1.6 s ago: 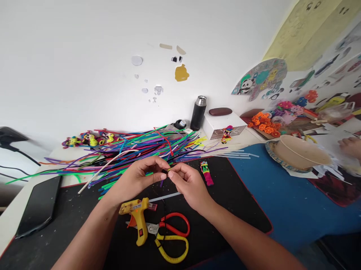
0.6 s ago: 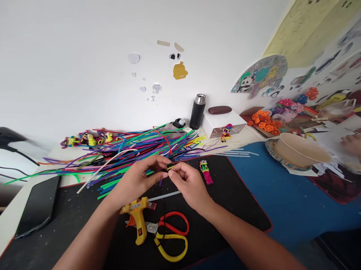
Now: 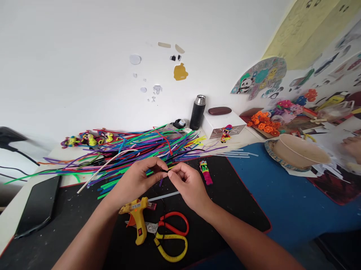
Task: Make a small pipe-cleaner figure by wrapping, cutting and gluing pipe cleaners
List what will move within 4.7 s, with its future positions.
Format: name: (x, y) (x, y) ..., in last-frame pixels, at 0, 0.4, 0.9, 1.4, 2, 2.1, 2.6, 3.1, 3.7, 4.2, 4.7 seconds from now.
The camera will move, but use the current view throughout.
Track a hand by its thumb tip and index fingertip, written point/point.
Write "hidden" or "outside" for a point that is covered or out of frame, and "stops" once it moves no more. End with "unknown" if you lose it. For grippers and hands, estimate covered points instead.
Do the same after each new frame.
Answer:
black pipe cleaner: (168, 171) (167, 168) (164, 166) (165, 166) (169, 168) (170, 168) (172, 168) (175, 168) (174, 164) (169, 159) (173, 162)
left hand: (166, 173)/(167, 172) (165, 169)/(164, 165) (165, 163)/(162, 167) (166, 165)/(163, 169) (170, 167)/(167, 170) (171, 167)/(168, 170) (174, 166)/(170, 170) (180, 173)/(174, 176) (178, 166)/(171, 172) (174, 162)/(167, 169) (178, 166)/(169, 174)
right hand: (168, 173)/(171, 178) (169, 169)/(173, 176) (164, 168)/(168, 175) (167, 165)/(167, 171) (169, 168)/(171, 173) (170, 168)/(171, 173) (173, 166)/(174, 171) (176, 165)/(177, 170) (178, 161)/(177, 166) (175, 152)/(173, 157) (177, 155)/(174, 158)

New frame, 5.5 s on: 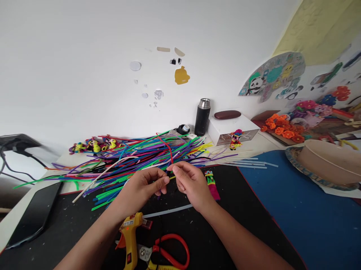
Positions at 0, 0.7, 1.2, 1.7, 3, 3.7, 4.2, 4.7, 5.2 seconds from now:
left hand: (174, 178)/(166, 189) (175, 178)/(166, 188) (174, 177)/(166, 187) (174, 177)/(165, 188) (175, 178)/(169, 187) (172, 174)/(166, 179) (174, 174)/(167, 182) (176, 180)/(169, 187) (177, 185)/(175, 185)

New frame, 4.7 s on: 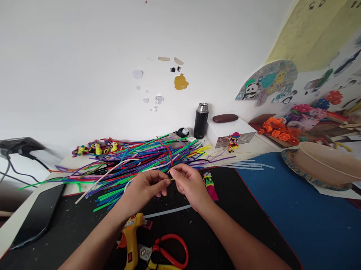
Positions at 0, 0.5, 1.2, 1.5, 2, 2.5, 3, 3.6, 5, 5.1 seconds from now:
black pipe cleaner: (170, 175) (172, 175) (172, 176) (171, 175) (171, 175) (171, 175) (163, 169) (150, 162) (153, 164) (154, 164)
left hand: (175, 180)/(168, 188) (176, 185)/(174, 186) (176, 184)/(173, 186) (175, 180)/(171, 183) (176, 181)/(171, 184) (177, 181)/(171, 186) (168, 172)/(163, 177) (156, 167)/(152, 172) (155, 168)/(155, 174) (155, 167)/(155, 173)
right hand: (170, 169)/(170, 175) (171, 167)/(174, 173) (172, 167)/(174, 173) (172, 167)/(173, 173) (170, 168)/(173, 174) (171, 169)/(172, 175) (173, 166)/(175, 172) (177, 187)/(177, 188) (154, 180)/(161, 183) (154, 180)/(161, 183)

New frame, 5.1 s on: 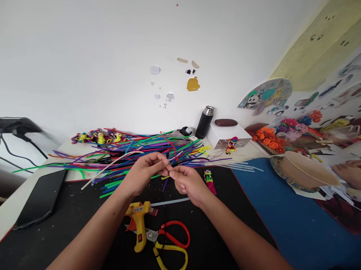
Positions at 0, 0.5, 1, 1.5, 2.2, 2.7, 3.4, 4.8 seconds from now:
black pipe cleaner: (168, 158) (168, 158) (164, 155) (170, 159) (176, 166) (177, 166) (175, 170) (171, 159)
left hand: (172, 160)/(168, 166) (173, 161)/(168, 165) (166, 154)/(162, 159) (171, 157)/(167, 162) (175, 161)/(171, 166) (177, 163)/(173, 168) (175, 162)/(172, 167) (173, 162)/(170, 165)
right hand: (169, 172)/(171, 176) (171, 169)/(172, 175) (174, 167)/(175, 174) (174, 168)/(175, 169) (180, 169)/(181, 174) (181, 169)/(182, 175) (179, 171)/(181, 177) (165, 179)/(169, 185)

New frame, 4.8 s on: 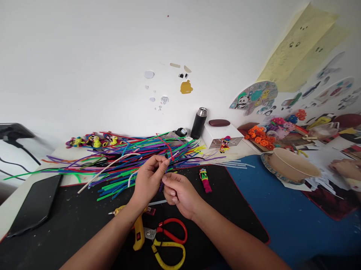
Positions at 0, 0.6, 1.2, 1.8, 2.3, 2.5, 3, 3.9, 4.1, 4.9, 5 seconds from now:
black pipe cleaner: (166, 158) (161, 154) (157, 151) (159, 151) (157, 150) (156, 150) (144, 143) (123, 140) (130, 147) (177, 171) (177, 167)
yellow hot glue gun: (137, 218) (137, 218) (137, 218) (137, 218) (137, 218) (137, 218) (137, 218) (132, 211) (141, 195) (182, 161) (182, 162)
left hand: (169, 161)/(167, 164) (165, 157)/(162, 160) (159, 154)/(158, 159) (161, 154)/(160, 158) (161, 153)/(158, 158) (160, 153)/(158, 157) (149, 148)/(147, 151) (134, 146)/(129, 151) (140, 154)/(135, 159) (181, 173)/(177, 182) (183, 171)/(178, 180)
right hand: (161, 177)/(166, 183) (162, 179)/(164, 184) (181, 175)/(182, 178) (182, 181)/(183, 182) (187, 175)/(187, 178) (184, 188)/(185, 193) (157, 230)/(159, 224) (134, 229)/(140, 222) (141, 213)/(148, 209) (178, 173)/(186, 179) (179, 172)/(185, 179)

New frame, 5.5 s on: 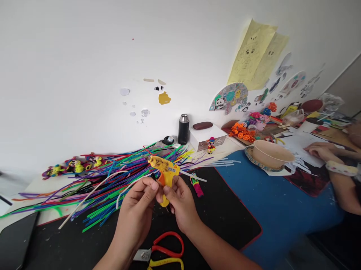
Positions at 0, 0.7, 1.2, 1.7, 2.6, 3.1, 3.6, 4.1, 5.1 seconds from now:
black pipe cleaner: (155, 178) (156, 183) (164, 187) (137, 167) (141, 171) stops
yellow hot glue gun: (167, 172) (168, 175) (173, 181) (173, 182) (169, 181) stops
left hand: (159, 182)/(157, 193) (159, 186)/(159, 200) (166, 191)/(165, 202) (140, 169)/(138, 177) (144, 172)/(143, 181) stops
right hand: (164, 185)/(170, 189) (169, 187)/(163, 192) (168, 182)/(163, 187) (169, 183)/(160, 193) (164, 180)/(162, 199) (164, 180)/(164, 201) (163, 180)/(166, 205) (164, 180)/(166, 204) (164, 181)/(168, 208)

